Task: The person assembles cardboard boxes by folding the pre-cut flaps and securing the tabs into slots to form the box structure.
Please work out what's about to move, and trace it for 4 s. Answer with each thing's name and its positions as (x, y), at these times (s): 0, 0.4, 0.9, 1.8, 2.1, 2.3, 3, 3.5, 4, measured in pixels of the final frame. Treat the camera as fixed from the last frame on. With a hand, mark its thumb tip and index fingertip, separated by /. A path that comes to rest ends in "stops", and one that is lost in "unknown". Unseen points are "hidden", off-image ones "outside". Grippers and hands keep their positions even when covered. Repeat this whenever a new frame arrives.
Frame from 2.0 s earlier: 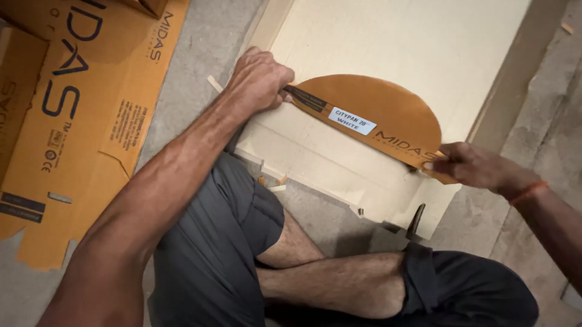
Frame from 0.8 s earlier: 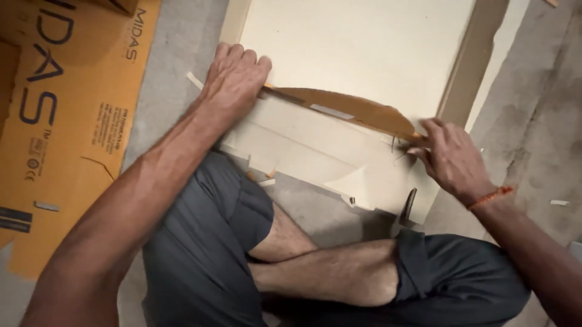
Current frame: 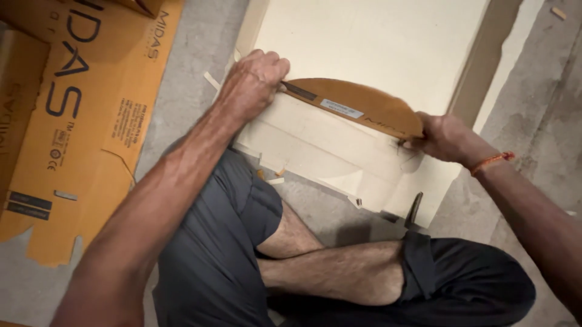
orange and cream cardboard tray box: (368, 45) (373, 42) (376, 51) (364, 41) (370, 28) (377, 11) outside outside outside
left hand: (284, 83)/(280, 76) (283, 82)/(277, 75) (281, 81)/(275, 73) (271, 71)/(278, 71) (272, 74)/(277, 74) (272, 74)/(280, 74) (270, 82)/(274, 81) (276, 78)/(278, 79) (271, 88)/(257, 74)
right hand: (410, 144)/(414, 126) (411, 139)/(411, 127) (412, 156)/(413, 147) (446, 143)/(444, 129) (444, 140)/(442, 122) (425, 140)/(425, 120) (418, 144)/(422, 136) (421, 146)/(425, 134) (473, 111)/(463, 120)

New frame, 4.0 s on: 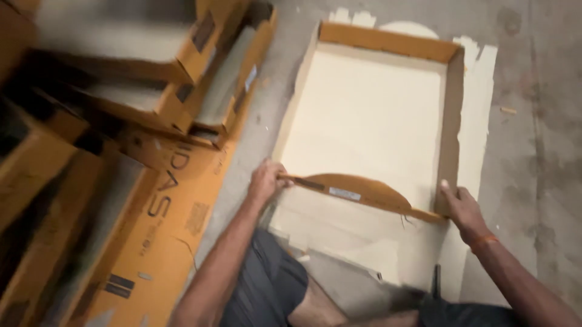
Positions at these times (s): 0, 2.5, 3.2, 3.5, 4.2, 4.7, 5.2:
orange and cream cardboard tray box: (375, 120) outside hidden hidden hidden hidden hidden
orange and cream cardboard tray box: (355, 236) (355, 236) (355, 236) (378, 150) (370, 154) (371, 186) (368, 218)
left hand: (292, 184)/(282, 176) (163, 160)/(144, 141) (253, 178)/(252, 177) (283, 140)/(274, 134) (289, 132)/(285, 134) (333, 147)/(321, 121) (333, 155)/(319, 146)
right hand: (442, 186)/(445, 196) outside (325, 102)/(333, 95) (455, 201)/(477, 208) (440, 203)/(452, 206) (394, 181)/(429, 162) (391, 196)/(417, 184)

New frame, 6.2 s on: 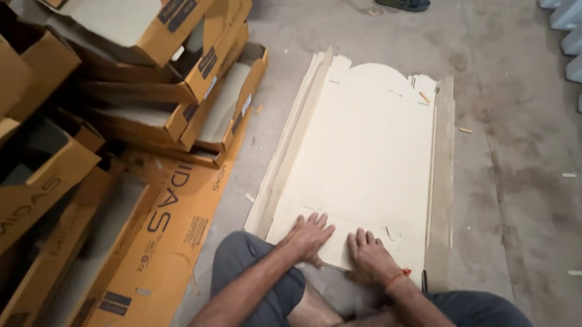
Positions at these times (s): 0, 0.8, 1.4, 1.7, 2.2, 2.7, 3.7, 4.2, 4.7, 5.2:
orange and cream cardboard tray box: (364, 163) (367, 163) (359, 159) (363, 158) (368, 157) (360, 165) (357, 172) (350, 170) (362, 173) (339, 174)
left hand: (319, 268)/(332, 224) (350, 257)/(353, 221) (359, 230)/(349, 224) (344, 233)/(345, 226) (354, 186)/(357, 175) (338, 191)/(325, 171) (340, 252)/(337, 233) (342, 259)/(351, 239) (256, 211)/(253, 197) (285, 204)/(284, 205)
right hand: (348, 277)/(355, 232) (365, 236)/(396, 233) (391, 233)/(412, 226) (391, 231)/(414, 223) (356, 222)/(369, 205) (358, 213)/(379, 200) (454, 247)/(447, 233) (436, 236)/(424, 220) (430, 234)/(434, 232) (421, 228)/(416, 226)

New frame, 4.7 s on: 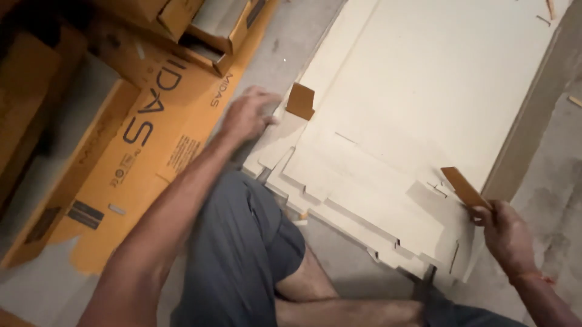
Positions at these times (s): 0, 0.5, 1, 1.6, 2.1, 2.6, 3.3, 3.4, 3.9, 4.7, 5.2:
orange and cream cardboard tray box: (423, 100) (410, 99) (412, 104) (415, 99) (418, 89) (447, 62) (472, 59) (474, 58) (474, 51) (455, 62) (458, 84)
left hand: (271, 115)/(270, 93) (316, 120)/(315, 121) (324, 170)/(316, 115) (323, 187)/(309, 124) (325, 187)/(312, 120) (365, 100)/(333, 97) (385, 112)/(378, 110) (404, 172)/(417, 138) (388, 152)/(391, 143) (363, 159)/(367, 142) (345, 147)/(348, 136)
right hand: (479, 208)/(481, 206) (475, 202)/(470, 197) (416, 244)/(451, 202) (425, 237)/(463, 201) (449, 222)/(457, 202) (472, 169)/(483, 184) (434, 175)/(443, 164) (435, 178)/(441, 168) (440, 177)/(442, 173) (442, 194)/(442, 183) (442, 205)/(442, 194)

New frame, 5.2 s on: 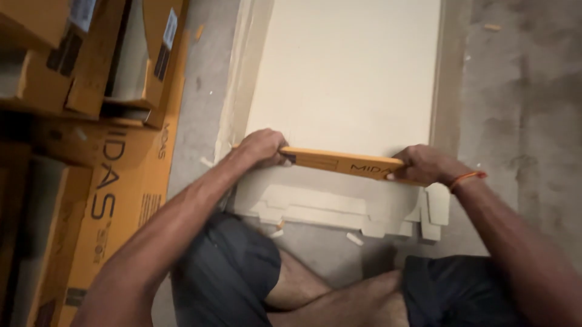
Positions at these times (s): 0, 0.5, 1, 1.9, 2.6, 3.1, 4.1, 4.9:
orange and cream cardboard tray box: (350, 73) (336, 95) (332, 96) (332, 86) (337, 81) (327, 87) (334, 96) (331, 83)
left hand: (286, 164)/(286, 154) (320, 164)/(324, 152) (321, 160)/(321, 154) (292, 146)/(295, 147) (301, 167)/(286, 159) (292, 177)/(275, 170) (290, 184)/(273, 176) (293, 186)/(279, 168)
right hand: (392, 177)/(392, 167) (340, 167)/(331, 148) (347, 168)/(338, 153) (372, 157)/(371, 147) (380, 175)/(373, 165) (397, 182)/(383, 172) (364, 195)/(375, 196) (357, 187)/(360, 179)

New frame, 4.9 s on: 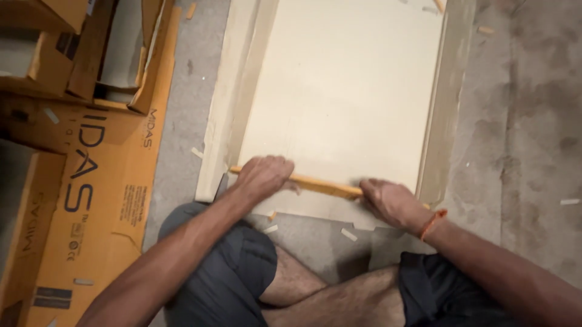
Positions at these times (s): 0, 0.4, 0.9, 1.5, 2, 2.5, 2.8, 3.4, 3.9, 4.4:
orange and cream cardboard tray box: (346, 91) (351, 89) (422, 97) (409, 102) (338, 95) (349, 101) (339, 94) stops
left hand: (297, 194)/(283, 174) (264, 85)/(238, 76) (409, 202)/(413, 193) (289, 68)/(293, 68) (209, 121)/(225, 107) (234, 114)/(243, 110) (236, 120)/(239, 117) (253, 137)/(256, 133) (254, 142)/(262, 128) (249, 147)/(261, 131)
right hand: (362, 200)/(365, 192) (363, 210)/(363, 195) (523, 135)/(539, 122) (453, 166)/(462, 161) (449, 162)/(437, 143) (440, 177)/(426, 162) (412, 178)/(413, 163) (424, 151)/(423, 148) (369, 203)/(395, 157) (386, 190)/(409, 160)

